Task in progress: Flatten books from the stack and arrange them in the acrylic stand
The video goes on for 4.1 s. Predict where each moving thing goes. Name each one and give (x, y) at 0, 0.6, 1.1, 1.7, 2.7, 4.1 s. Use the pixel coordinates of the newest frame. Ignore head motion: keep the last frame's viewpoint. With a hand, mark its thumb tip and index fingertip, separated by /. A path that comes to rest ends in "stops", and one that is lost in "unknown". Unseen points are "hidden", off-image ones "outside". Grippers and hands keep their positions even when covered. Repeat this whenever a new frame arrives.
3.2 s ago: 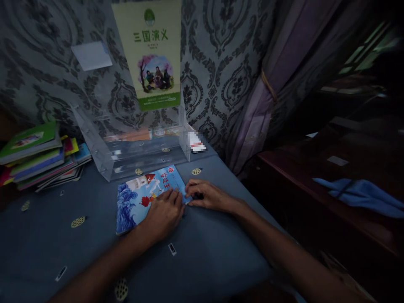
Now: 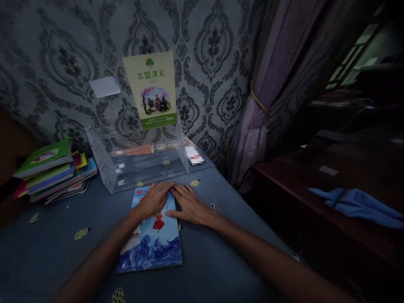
left hand: (164, 195)/(175, 184) (165, 196)/(176, 187) (165, 196)/(176, 188) (165, 201)/(177, 195) (164, 205)/(176, 197) (164, 289)/(180, 263)
right hand: (164, 215)/(166, 188) (168, 215)/(167, 199) (170, 220)/(166, 203) (170, 229)/(165, 209) (181, 283)/(169, 262) (184, 282)/(174, 277)

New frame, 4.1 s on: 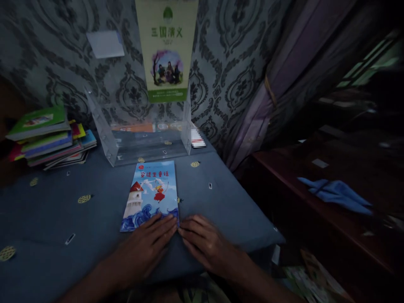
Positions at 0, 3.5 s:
blue illustrated fairy-tale book: (152, 194) (156, 180)
left hand: (165, 244)/(182, 226) (129, 160)/(141, 163)
right hand: (184, 239)/(175, 236) (173, 172)/(175, 154)

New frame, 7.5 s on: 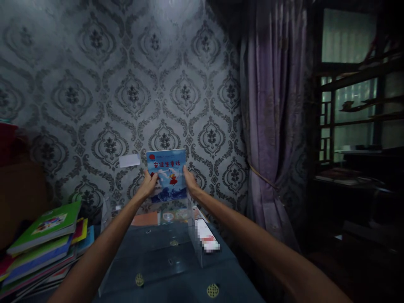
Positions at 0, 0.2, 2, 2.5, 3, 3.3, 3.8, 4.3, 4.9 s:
bright green book: (50, 224) (50, 224) (50, 224) (50, 224) (50, 224) (50, 224) (49, 220) (50, 221) (44, 232)
left hand: (157, 172)/(153, 170) (155, 171)/(154, 170) (151, 173)/(152, 173) (148, 177)/(148, 177) (135, 200)/(138, 196) (79, 240)/(87, 233) (52, 237)/(53, 222) (57, 229)/(58, 223) (43, 249)/(49, 234)

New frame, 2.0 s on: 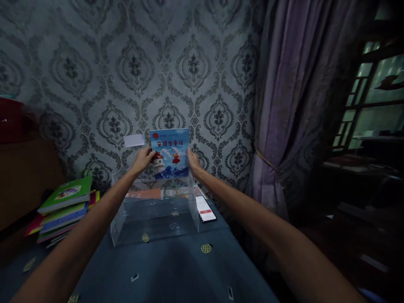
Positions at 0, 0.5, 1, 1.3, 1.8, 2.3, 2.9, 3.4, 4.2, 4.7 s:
bright green book: (68, 193) (68, 193) (68, 193) (68, 193) (68, 190) (69, 191) (65, 199) (60, 220) outside outside
left hand: (156, 152)/(157, 152) (152, 156)/(153, 156) (141, 176)/(143, 172) (95, 206)/(101, 201) (73, 204)/(72, 192) (76, 198)/(76, 193) (67, 212)/(70, 201) (53, 245)/(77, 225) (71, 290)/(76, 267) (130, 283)/(130, 259)

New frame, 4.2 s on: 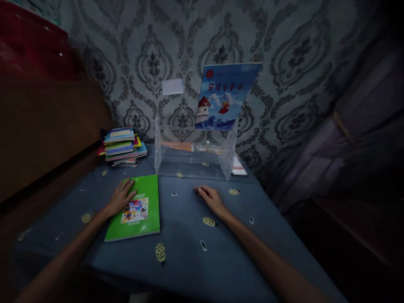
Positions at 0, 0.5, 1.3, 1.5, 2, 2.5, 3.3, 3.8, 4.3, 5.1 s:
bright green book: (136, 206) (179, 216) (189, 215) (189, 215) (188, 216) (188, 216) (188, 216) (185, 221) stops
left hand: (135, 192)/(135, 182) (173, 198)/(171, 186) (183, 193)/(185, 184) (191, 193)/(194, 184) (204, 194)/(209, 186) (204, 193)/(208, 186) (204, 194)/(207, 186) (208, 205)/(214, 197) (218, 217)/(211, 203) (214, 210)/(213, 206)
right hand: (197, 189)/(193, 191) (201, 188)/(196, 186) (209, 187)/(202, 182) (210, 185)/(204, 178) (212, 184)/(206, 176) (211, 185)/(205, 179) (211, 185)/(205, 180) (214, 181)/(208, 184) (219, 187)/(212, 192) (222, 185)/(214, 189)

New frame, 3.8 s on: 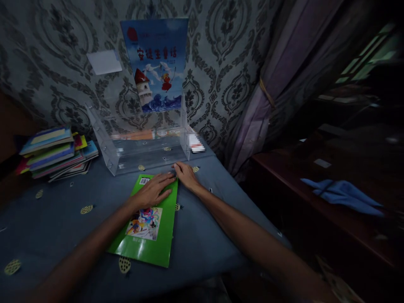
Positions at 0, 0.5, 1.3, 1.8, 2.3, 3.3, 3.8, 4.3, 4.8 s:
bright green book: (148, 216) (146, 220) (141, 220) (141, 220) (142, 220) (141, 220) (142, 213) (146, 197) (145, 196)
left hand: (170, 190)/(176, 180) (180, 199)/(173, 187) (175, 194)/(175, 190) (177, 192)/(174, 191) (180, 200)/(176, 190) (177, 207)/(173, 191) (138, 259)/(153, 220) (162, 225)/(161, 202) (161, 224)/(161, 209)
right hand: (174, 165)/(170, 169) (179, 169)/(174, 175) (180, 167)/(175, 172) (183, 162)/(176, 167) (175, 173)/(173, 182) (175, 177)/(178, 186) (173, 174)/(173, 182) (164, 170)/(158, 168) (167, 187)/(160, 186)

